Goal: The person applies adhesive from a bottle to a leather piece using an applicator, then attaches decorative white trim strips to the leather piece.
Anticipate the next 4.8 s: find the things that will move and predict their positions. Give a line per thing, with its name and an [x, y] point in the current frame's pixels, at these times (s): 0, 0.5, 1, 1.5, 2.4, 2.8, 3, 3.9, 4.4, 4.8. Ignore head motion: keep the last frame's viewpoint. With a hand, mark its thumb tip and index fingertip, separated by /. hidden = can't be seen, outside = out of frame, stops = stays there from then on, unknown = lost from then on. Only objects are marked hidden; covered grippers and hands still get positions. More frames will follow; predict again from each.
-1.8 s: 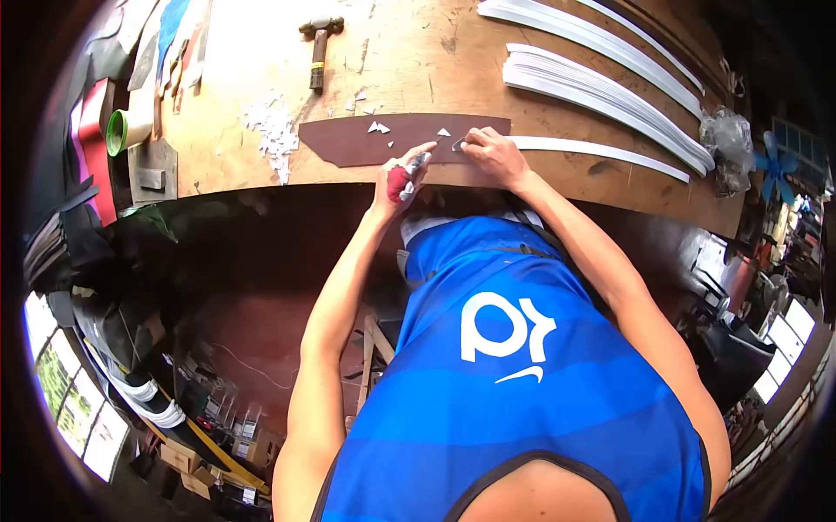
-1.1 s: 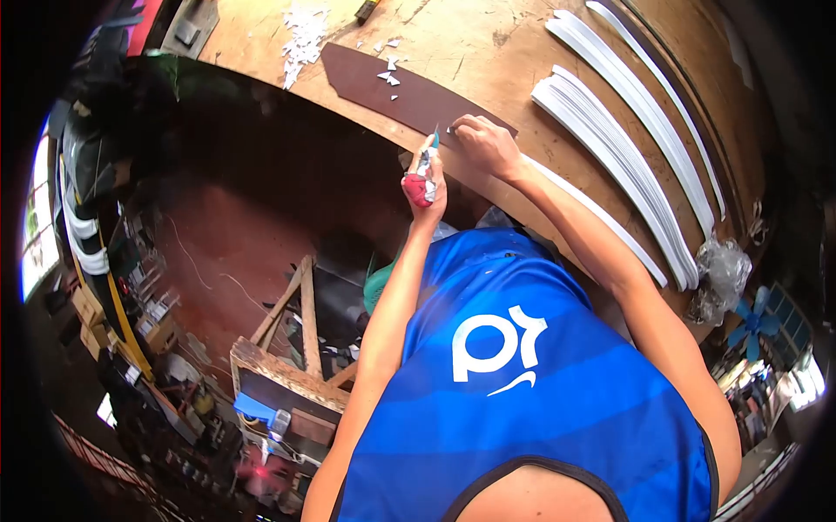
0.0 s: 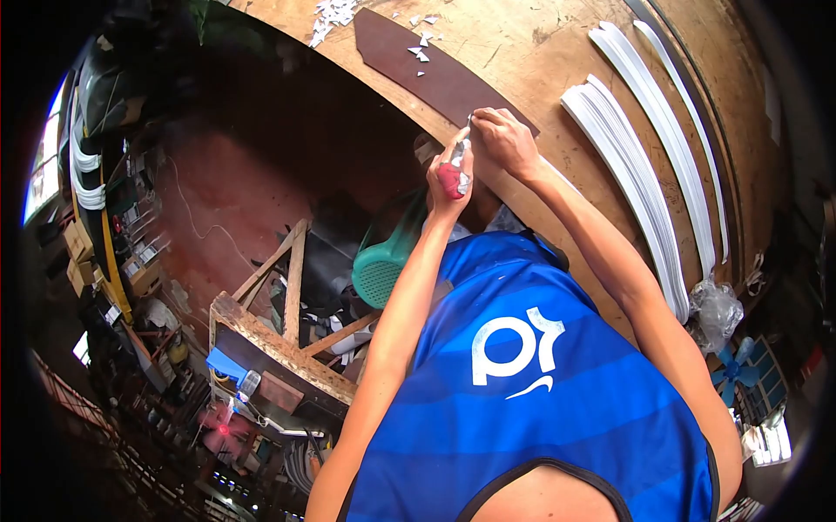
red-handled cutting knife: [456, 170] [458, 164] [399, 113] [413, 81] [476, 99] [508, 61] [533, 23] [587, 23] [597, 35] [612, 48]
long white strip: [564, 179] [568, 186] [583, 210] [594, 213] [629, 257] [681, 264] [702, 252] [695, 185] [694, 177] [693, 188]
left hand: [467, 148]/[466, 134] [470, 142]/[468, 128] [425, 105]/[434, 97] [442, 83]/[446, 71] [470, 107]/[464, 100] [501, 77]/[500, 69] [532, 38]/[529, 33] [585, 32]/[576, 23] [591, 48]/[594, 28] [601, 58]/[618, 34]
right hand: [483, 133]/[475, 122] [482, 132]/[474, 122] [480, 129]/[474, 120] [557, 158]/[562, 148] [652, 295]/[642, 298] [684, 303]/[679, 302] [702, 285]/[698, 287] [699, 277]/[694, 280] [695, 277]/[691, 279] [692, 269]/[682, 270]

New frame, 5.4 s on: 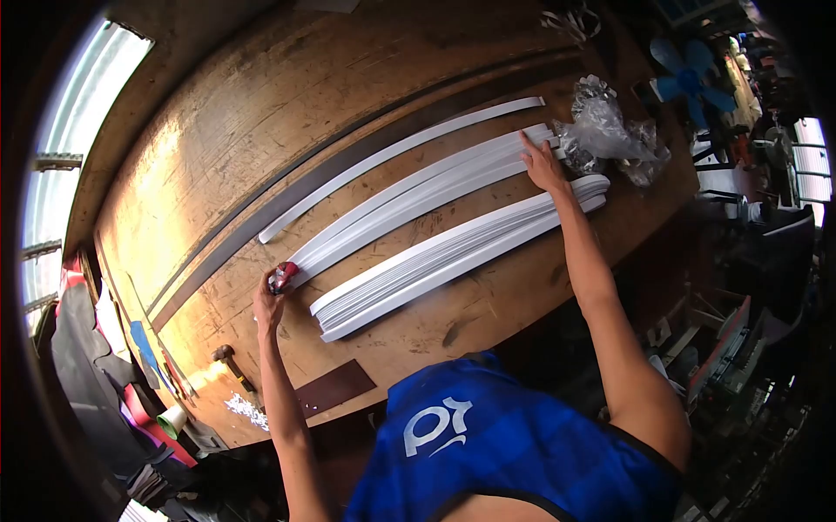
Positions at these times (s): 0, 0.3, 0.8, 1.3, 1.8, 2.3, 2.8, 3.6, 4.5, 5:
red-handled cutting knife: [281, 278] [272, 285] [238, 308] [257, 289] [257, 285] [291, 287] [285, 385] [331, 424] [347, 429] [350, 427]
long white strip: hidden hidden hidden hidden hidden hidden [436, 289] [419, 354] [405, 365] [402, 366]
bundle of pointed white strips: [415, 193] [410, 200] [389, 209] [379, 214] [375, 214] [379, 216] [364, 212] stops
left hand: [290, 287]/[276, 268] [279, 295]/[268, 279] [247, 309]/[249, 311] [265, 294]/[256, 292] [258, 303]/[251, 287] [292, 307]/[277, 282] [290, 374]/[286, 370] [331, 412]/[325, 405] [339, 417]/[333, 410] [342, 414]/[334, 408]
right hand: [523, 155]/[521, 126] [511, 162]/[508, 137] [542, 149]/[543, 138] [539, 150]/[532, 128] [504, 178]/[477, 153] [504, 177]/[477, 154] [392, 301]/[395, 297] [356, 391]/[351, 384] [350, 393]/[339, 392] [347, 398]/[339, 396]

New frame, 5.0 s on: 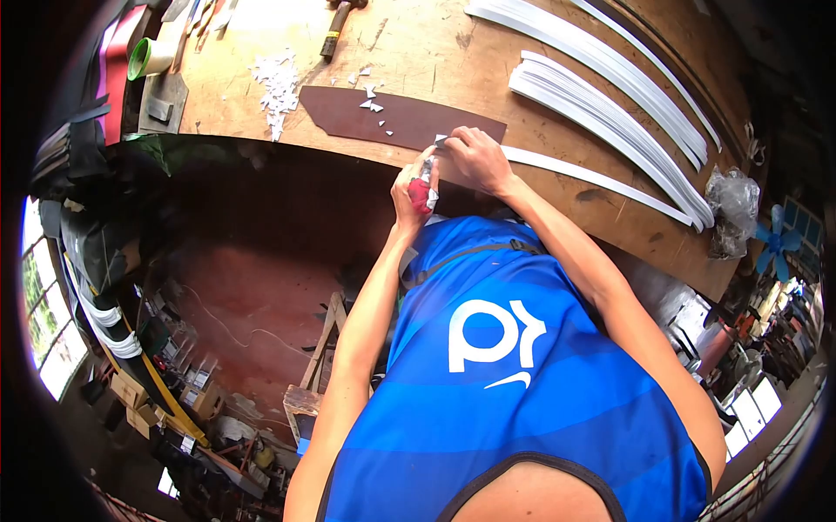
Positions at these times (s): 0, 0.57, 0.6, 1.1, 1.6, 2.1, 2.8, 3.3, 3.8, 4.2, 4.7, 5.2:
red-handled cutting knife: [423, 187] [420, 188] [420, 188] [421, 188] [423, 188] [424, 193] [422, 192] [415, 190] [397, 164] [401, 157] stops
right hand: [455, 154]/[450, 144] [456, 154]/[450, 144] [456, 154]/[450, 144] [456, 154]/[451, 144] [455, 154]/[450, 145] [454, 154]/[450, 145] [472, 155]/[458, 143] [447, 151]/[452, 149] stops

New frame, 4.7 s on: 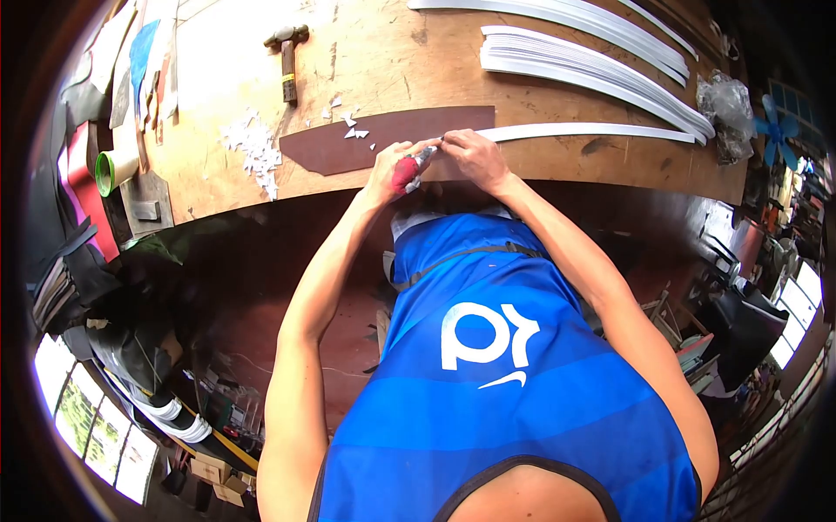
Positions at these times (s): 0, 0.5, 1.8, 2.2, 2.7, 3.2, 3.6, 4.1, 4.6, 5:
red-handled cutting knife: [410, 168] [407, 174] [397, 173] [372, 189] [448, 207] [458, 199] [458, 201] [449, 189] [421, 198] [419, 197]
long white strip: [575, 128] [571, 129] [573, 131] [575, 132] [578, 131] [563, 129] [552, 128] [563, 132] [579, 139] [576, 144]
left hand: [428, 159]/[436, 143] [421, 170]/[431, 150] [421, 160]/[423, 149] [385, 162]/[382, 150] [442, 178]/[431, 168] [449, 172]/[437, 164] [448, 173]/[437, 163] [444, 166]/[434, 156] [428, 178]/[422, 165] [420, 177]/[415, 167]

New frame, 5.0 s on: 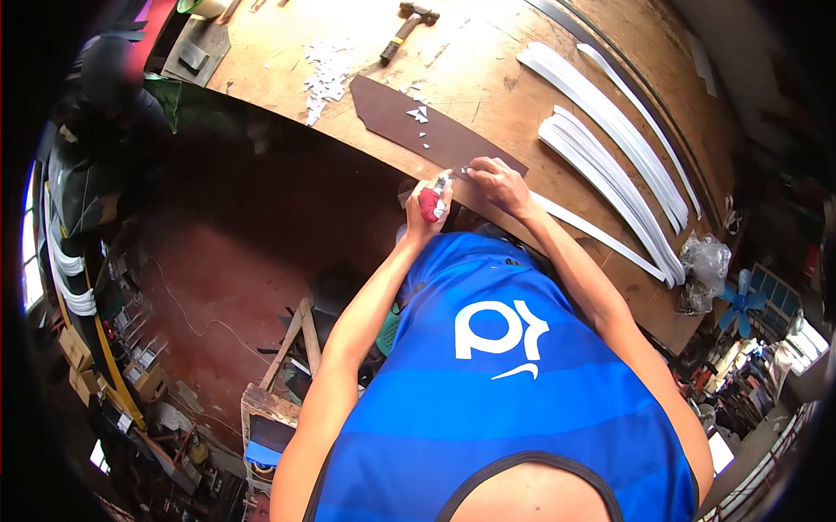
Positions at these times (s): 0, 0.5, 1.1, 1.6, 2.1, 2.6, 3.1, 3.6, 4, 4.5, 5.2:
red-handled cutting knife: [434, 200] [461, 218] [463, 218] [428, 200] [478, 184] [477, 171] [475, 145] [529, 38] [528, 48] [531, 47] [472, 124]
long white strip: [580, 226] [586, 227] [586, 221] [584, 227] [572, 214] [592, 231] [610, 239] [641, 166] [625, 153] [621, 155] hidden
left hand: [446, 184]/[446, 174] [469, 196]/[464, 182] [470, 194]/[464, 182] [450, 188]/[453, 176] [465, 175]/[485, 163] [465, 171]/[475, 162] [473, 154]/[471, 147] [528, 46]/[522, 38] [523, 54]/[518, 44] [529, 55]/[521, 43] [496, 123]/[484, 127]
right hand: [481, 180]/[471, 174] [478, 179]/[470, 175] [479, 180]/[472, 177] [478, 180]/[469, 168] [567, 222]/[564, 213] [633, 265]/[629, 267] [663, 276]/[660, 279] [678, 229]/[675, 230] [669, 232]/[664, 235] [670, 233]/[666, 237] [548, 149]/[556, 144]

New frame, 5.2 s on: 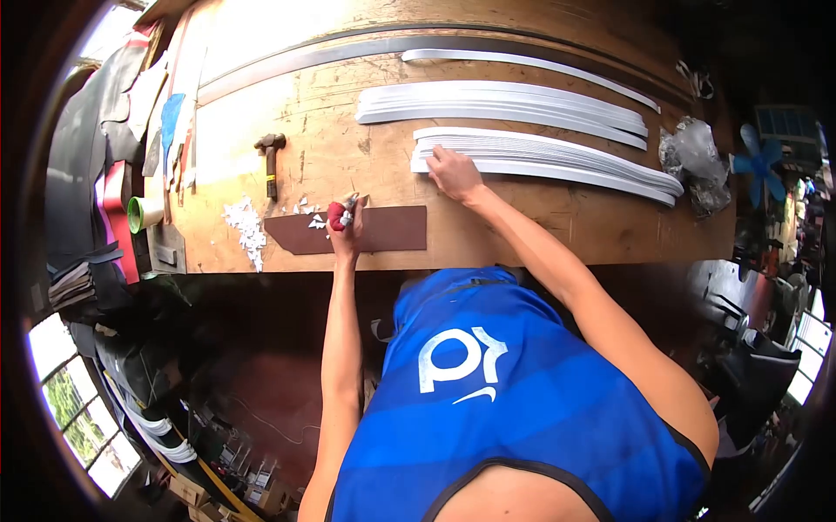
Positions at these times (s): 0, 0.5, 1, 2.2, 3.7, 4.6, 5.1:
red-handled cutting knife: [342, 213] [333, 270] [358, 282] [373, 273] stops
long white strip: [549, 171] [523, 210] [500, 216] stops
left hand: [359, 198]/[354, 207] [348, 249]/[346, 238] [363, 263]/[359, 251] [375, 251]/[369, 239] [379, 253]/[372, 238] [376, 252]/[367, 236] [372, 250]/[366, 237]
right hand: [430, 176]/[433, 167] [400, 236]/[399, 225] [392, 237]/[375, 217] [390, 237]/[385, 232] [402, 235]/[384, 231] [389, 238]/[387, 235] [388, 238]/[388, 235]

